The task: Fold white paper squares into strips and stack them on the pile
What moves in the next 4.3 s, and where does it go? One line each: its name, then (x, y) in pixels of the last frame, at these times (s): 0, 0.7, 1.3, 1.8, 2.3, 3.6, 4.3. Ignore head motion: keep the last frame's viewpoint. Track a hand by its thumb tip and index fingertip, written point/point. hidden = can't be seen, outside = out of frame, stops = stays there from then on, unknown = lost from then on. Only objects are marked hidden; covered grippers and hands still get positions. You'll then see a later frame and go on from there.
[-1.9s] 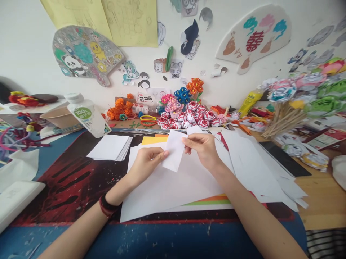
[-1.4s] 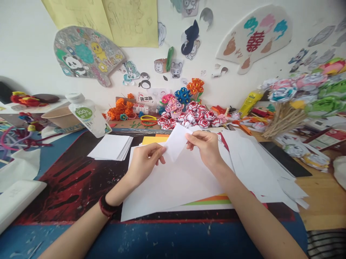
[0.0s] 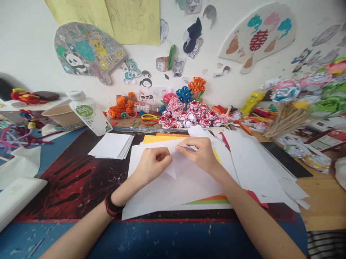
white paper square: (173, 158) (176, 152) (179, 170) (163, 149) (169, 143) (169, 156) (173, 145)
left hand: (167, 157)/(165, 164) (170, 149)/(171, 153) (170, 158)/(172, 164) (153, 142)/(153, 147) (160, 142)/(161, 144) (160, 142)/(160, 137) (174, 154)/(172, 139)
right hand: (178, 147)/(177, 150) (182, 141)/(182, 142) (178, 160)/(176, 163) (190, 152)/(191, 154) (180, 145)/(176, 150) (175, 156)/(170, 153) (177, 151)/(173, 145)

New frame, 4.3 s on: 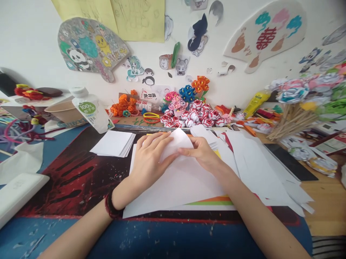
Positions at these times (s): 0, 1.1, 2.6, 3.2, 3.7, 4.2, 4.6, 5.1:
white paper square: (176, 144) (173, 155) (177, 155) (180, 168) (160, 141) (172, 145) (175, 147) (174, 162)
left hand: (176, 153)/(175, 138) (169, 152)/(171, 155) (171, 151)/(170, 156) (172, 156)/(172, 162) (150, 136)/(150, 140) (172, 151)/(169, 135) (164, 143)/(166, 148) (173, 151)/(177, 147)
right hand: (180, 151)/(176, 144) (178, 148)/(178, 148) (180, 151)/(179, 152) (182, 160)/(182, 163) (188, 146)/(189, 148) (182, 145)/(186, 150) (185, 143)/(193, 150) (181, 148)/(179, 151)

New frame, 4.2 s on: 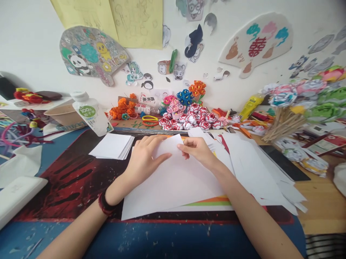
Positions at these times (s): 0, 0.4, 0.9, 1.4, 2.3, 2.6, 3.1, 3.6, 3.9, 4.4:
white paper square: (170, 147) (173, 149) (172, 163) (173, 171) (172, 175) (174, 174) (175, 171) (174, 166) (173, 164) (174, 163)
left hand: (169, 153)/(167, 138) (162, 145)/(164, 150) (171, 153)/(174, 149) (174, 155)/(172, 155) (172, 156)/(172, 160) (172, 154)/(173, 158) (171, 153)/(172, 156) (169, 150)/(168, 152) (169, 152)/(166, 152) (168, 150)/(164, 152)
right hand: (179, 147)/(184, 152) (182, 145)/(190, 152) (178, 150)/(177, 153) (175, 155)/(174, 157) (174, 157)/(173, 160) (175, 155)/(174, 159) (175, 155)/(173, 157) (177, 151)/(175, 150) (177, 154)/(178, 155) (176, 152)/(179, 152)

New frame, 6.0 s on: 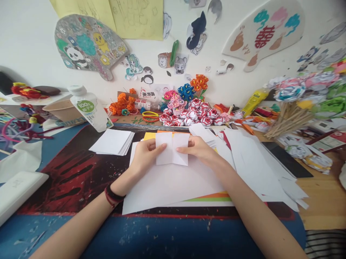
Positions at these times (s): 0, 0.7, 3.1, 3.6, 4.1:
left hand: (168, 145)/(168, 143) (167, 142)/(168, 140) (166, 145)/(158, 155) (165, 145)/(162, 154) (166, 145)/(164, 152)

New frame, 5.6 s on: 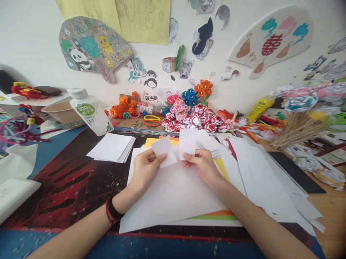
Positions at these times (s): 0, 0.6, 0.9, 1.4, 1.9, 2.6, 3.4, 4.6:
white paper square: (164, 152) (169, 149) (171, 152) (169, 154) (171, 154) (173, 150) (176, 153) (174, 153)
left hand: (167, 154)/(165, 154) (165, 151)/(161, 164) (169, 154)/(166, 161) (162, 149)/(158, 159) (162, 149)/(162, 153) (162, 148)/(163, 150) (164, 151)/(164, 153) (160, 146)/(162, 152)
right hand: (183, 153)/(184, 158) (178, 158)/(177, 169) (182, 155)/(179, 170) (177, 161)/(181, 172) (181, 155)/(187, 168) (186, 149)/(196, 161) (189, 147)/(202, 160) (190, 152)/(190, 155)

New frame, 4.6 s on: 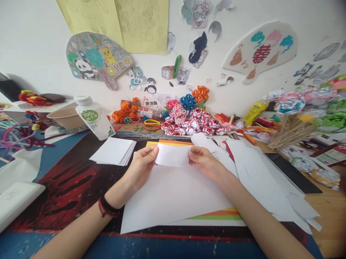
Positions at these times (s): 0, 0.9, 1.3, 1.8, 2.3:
white paper square: (173, 155) (171, 154) (196, 132) (206, 140) (204, 144)
white paper square: (112, 150) (112, 150) (112, 150) (112, 150) (103, 153)
left hand: (160, 148)/(162, 154) (157, 147)/(157, 148) (146, 141)/(147, 138) (129, 139)/(132, 137) (127, 140)/(127, 141)
right hand: (188, 154)/(189, 157) (187, 152)/(187, 156) (209, 136)/(209, 138) (217, 141)/(217, 142) (217, 144)/(222, 151)

